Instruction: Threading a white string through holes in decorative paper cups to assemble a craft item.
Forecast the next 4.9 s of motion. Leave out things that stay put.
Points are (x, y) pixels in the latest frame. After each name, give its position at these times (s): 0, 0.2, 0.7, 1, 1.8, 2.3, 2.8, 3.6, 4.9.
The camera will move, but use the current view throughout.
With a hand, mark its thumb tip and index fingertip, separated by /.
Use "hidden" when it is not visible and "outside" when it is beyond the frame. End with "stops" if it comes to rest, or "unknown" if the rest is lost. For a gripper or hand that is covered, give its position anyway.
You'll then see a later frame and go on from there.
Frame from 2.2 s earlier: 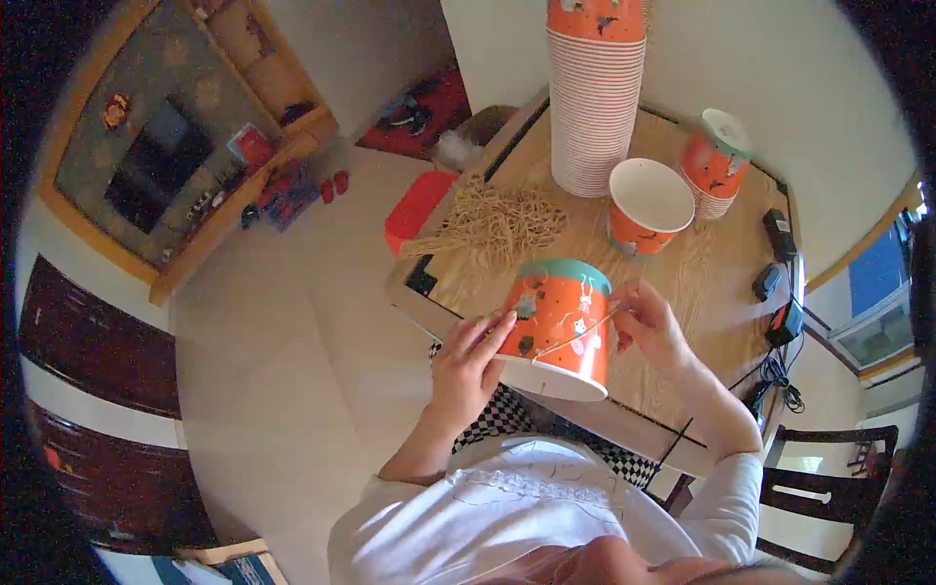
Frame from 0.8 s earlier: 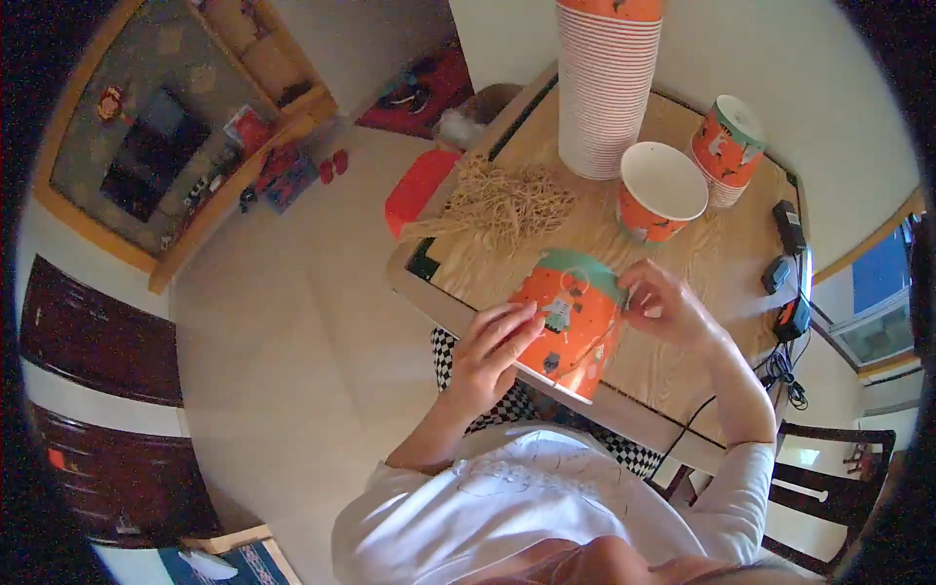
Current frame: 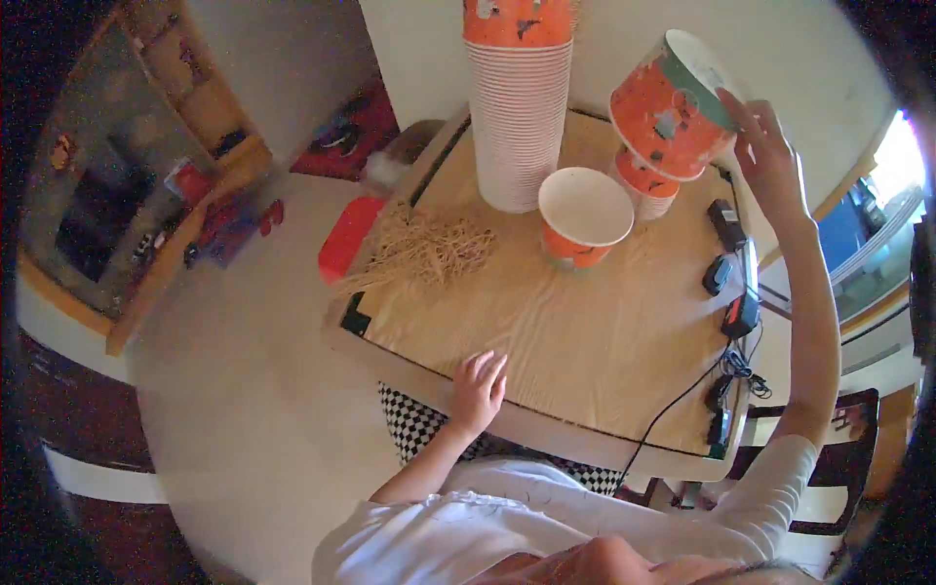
orange paper cup with green base: (671, 107) (681, 104) (664, 120) (662, 134) (654, 145) (651, 150) (653, 151) stops
orange paper cup with white interior: (584, 218) (584, 218) (584, 218) (584, 218) (584, 218) (584, 218) (584, 218) (583, 221) (588, 336)
right hand: (745, 142)/(719, 93) (724, 116)/(705, 83) (699, 126)/(684, 103) (689, 135)/(680, 117) (683, 145)/(672, 130) (684, 155)/(669, 137) (684, 161)/(665, 139) (574, 261)/(569, 239) (572, 352)/(573, 329)

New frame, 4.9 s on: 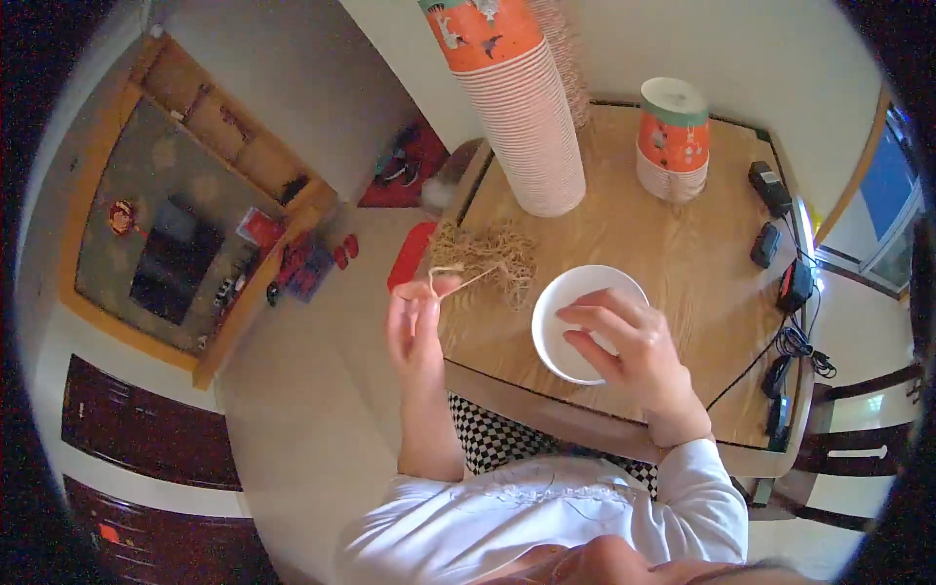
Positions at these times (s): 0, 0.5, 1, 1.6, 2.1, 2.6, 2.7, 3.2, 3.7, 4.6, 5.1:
piece of pale twine: (462, 281) (519, 347) (528, 326) (525, 353) (533, 358) stops
left hand: (433, 295)/(436, 292) (504, 354)/(499, 351) (432, 340)/(429, 336) (521, 359)/(521, 350) (527, 364)/(524, 361) (525, 361)/(521, 360) (524, 362)/(521, 361) (526, 359)/(524, 355) (524, 360)/(520, 358) (524, 360)/(524, 355) (525, 360)/(526, 354)
right hand: (574, 340)/(568, 318) (549, 354)/(542, 340) (607, 305)/(610, 299) (568, 353)/(563, 337) (553, 360)/(551, 349) (553, 372)/(548, 353) (553, 371)/(550, 353) (546, 364)/(550, 348) (552, 355)/(558, 340) (550, 366)/(536, 346) (548, 357)/(550, 345)

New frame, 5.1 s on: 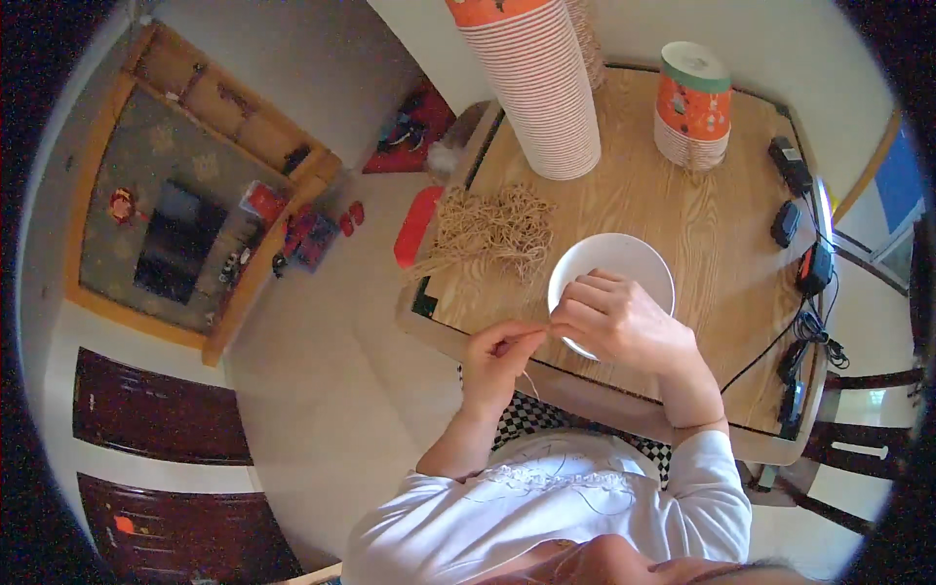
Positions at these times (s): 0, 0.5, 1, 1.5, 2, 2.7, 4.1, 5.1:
orange paper cup with white interior: (611, 294) (611, 296) (610, 299) (612, 296) (545, 332) stops
piece of pale twine: (548, 331) (537, 334) (545, 333) (531, 326) (566, 281) (561, 276) (555, 263) (565, 260)
left hand: (539, 336)/(540, 329) (529, 338)/(532, 331) (539, 335)/(537, 330) (530, 327)/(529, 323) (557, 297)/(555, 290) (556, 288)/(554, 285) (548, 281)/(542, 279) (547, 289)/(545, 287)
right hand: (565, 334)/(567, 322) (562, 346)/(546, 330) (551, 332)/(568, 324) (652, 232)/(660, 228) (587, 280)/(590, 272) (580, 280)/(584, 278) (570, 276)/(568, 272) (586, 265)/(590, 263)

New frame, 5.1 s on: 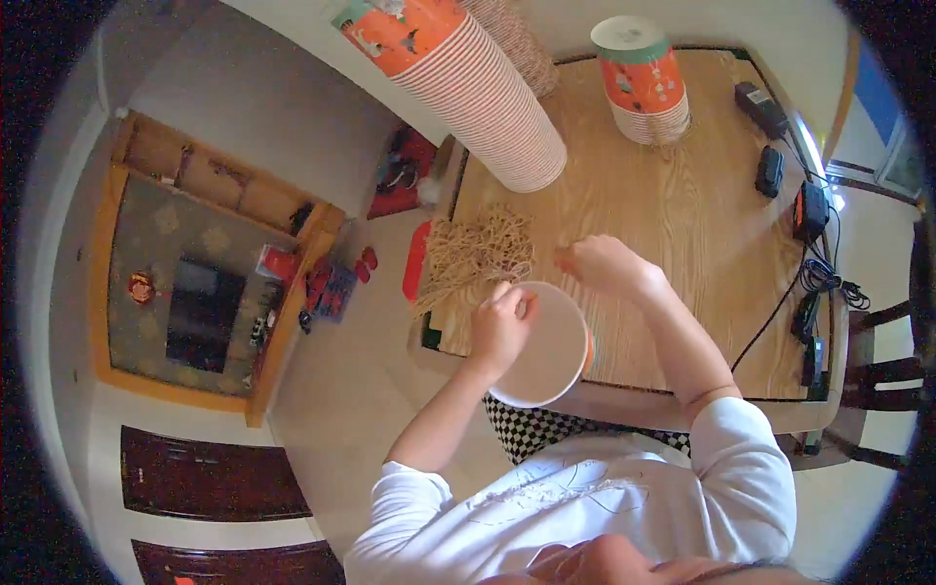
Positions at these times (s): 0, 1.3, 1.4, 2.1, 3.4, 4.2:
orange paper cup with white interior: (534, 344) (539, 342) (539, 342) (568, 363) (580, 382) (587, 382)
piece of pale twine: (544, 269) (535, 275) (536, 276) (544, 301) (550, 317) (553, 316)
left hand: (532, 301)/(528, 300) (537, 291)/(531, 283) (536, 289)/(530, 281) (541, 290)/(546, 290) (543, 315)/(546, 314) (547, 316)/(552, 316)
right hand: (566, 269)/(572, 266) (553, 282)/(547, 281) (553, 282)/(547, 279) (552, 284)/(552, 284) (552, 302)/(554, 300) (559, 303)/(542, 294)

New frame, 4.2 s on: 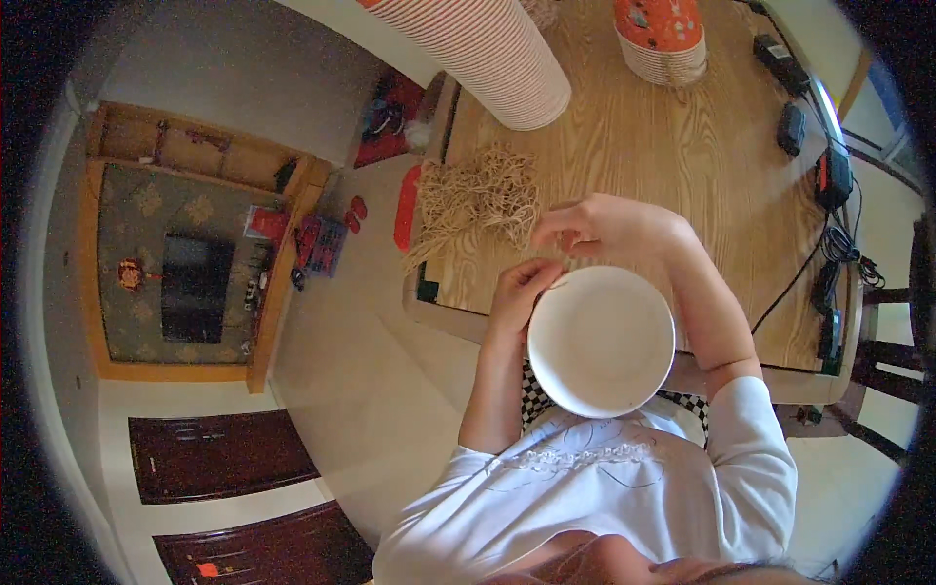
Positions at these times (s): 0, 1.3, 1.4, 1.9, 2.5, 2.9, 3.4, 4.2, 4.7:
right hand: (572, 254)/(554, 244) (579, 245)/(557, 232) (575, 251)/(556, 238) (570, 254)/(565, 249) (569, 254)/(568, 248) (572, 259)/(570, 253) (561, 262)/(557, 254) stops

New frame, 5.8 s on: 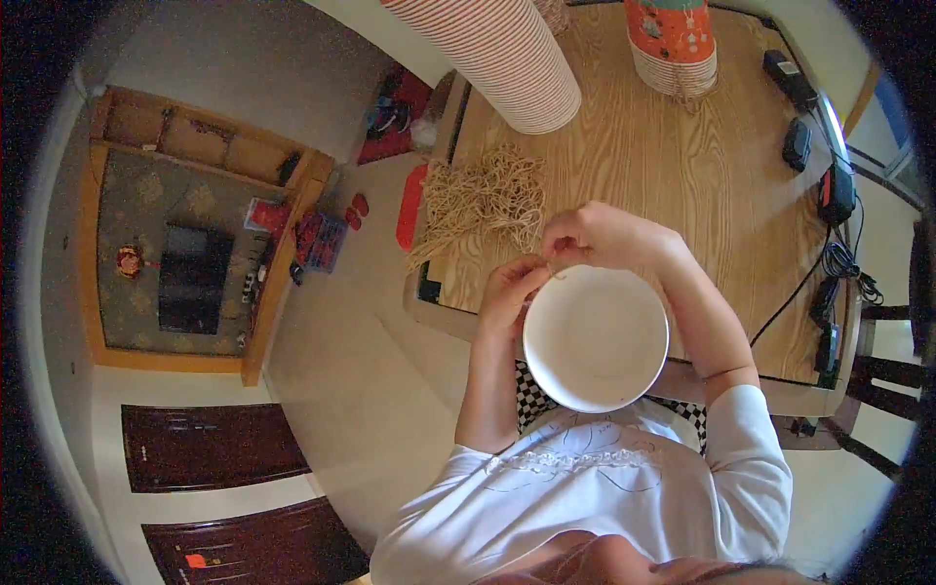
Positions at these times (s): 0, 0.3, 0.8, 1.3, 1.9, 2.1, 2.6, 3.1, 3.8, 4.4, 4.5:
left hand: (544, 266)/(546, 262) (545, 265)/(548, 262) (546, 266)/(548, 265) (542, 266)/(543, 262) (529, 266)/(533, 261) (524, 263)/(529, 257) (542, 275)/(541, 268) (538, 277)/(534, 268) (534, 276)/(531, 270) stops
right hand: (559, 265)/(553, 255) (556, 269)/(553, 257) (559, 267)/(556, 258) (561, 266)/(560, 257) (555, 277)/(556, 264) (559, 276)/(558, 263) (557, 277)/(554, 265) (549, 287)/(551, 269) (559, 275)/(558, 264) stops

